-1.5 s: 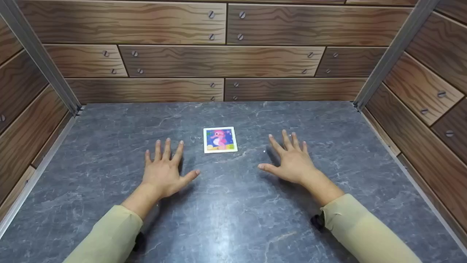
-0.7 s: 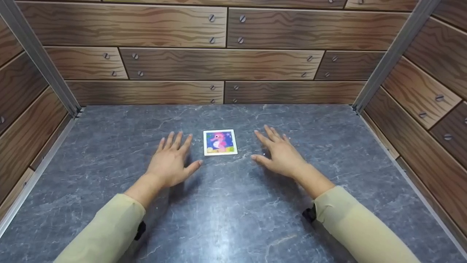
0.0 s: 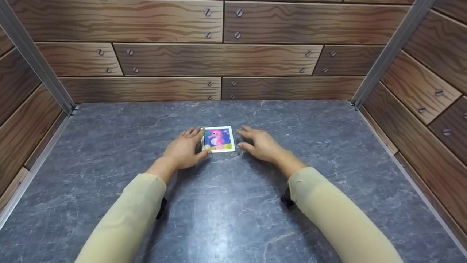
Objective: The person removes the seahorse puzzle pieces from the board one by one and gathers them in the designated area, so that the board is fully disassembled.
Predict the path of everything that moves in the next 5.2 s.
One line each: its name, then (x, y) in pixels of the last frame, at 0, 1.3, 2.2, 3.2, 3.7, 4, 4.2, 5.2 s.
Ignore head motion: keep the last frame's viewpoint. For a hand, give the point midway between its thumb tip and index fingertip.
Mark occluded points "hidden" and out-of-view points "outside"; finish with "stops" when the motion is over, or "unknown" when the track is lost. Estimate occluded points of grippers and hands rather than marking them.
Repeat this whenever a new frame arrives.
seahorse puzzle board: (218, 140) (218, 144) (223, 157) (226, 169) (227, 174) (227, 178) stops
left hand: (215, 143) (215, 153) (220, 168) (222, 179) (222, 185) (222, 188) stops
right hand: (245, 141) (239, 156) (245, 171) (250, 183) (252, 188) (253, 191) (253, 192) unknown

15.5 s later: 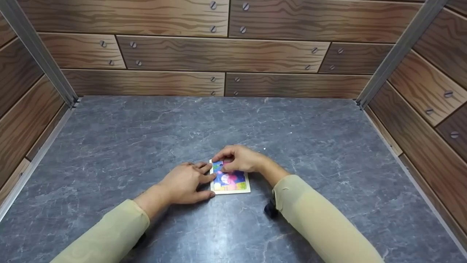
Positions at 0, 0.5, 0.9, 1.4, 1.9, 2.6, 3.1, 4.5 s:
blue and green puzzle piece: (217, 166) (218, 166) (217, 166) (217, 165) (217, 165) (226, 150) (246, 142) (256, 141)
right hand: (224, 168) (224, 168) (225, 168) (223, 168) (225, 167) (235, 154) (254, 145) (264, 144)

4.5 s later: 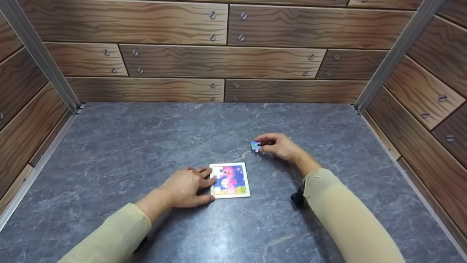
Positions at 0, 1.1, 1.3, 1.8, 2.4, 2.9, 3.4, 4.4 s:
right hand: (264, 149) (263, 151) (263, 151) (262, 151) (263, 149) (253, 151) (236, 164) (231, 174)

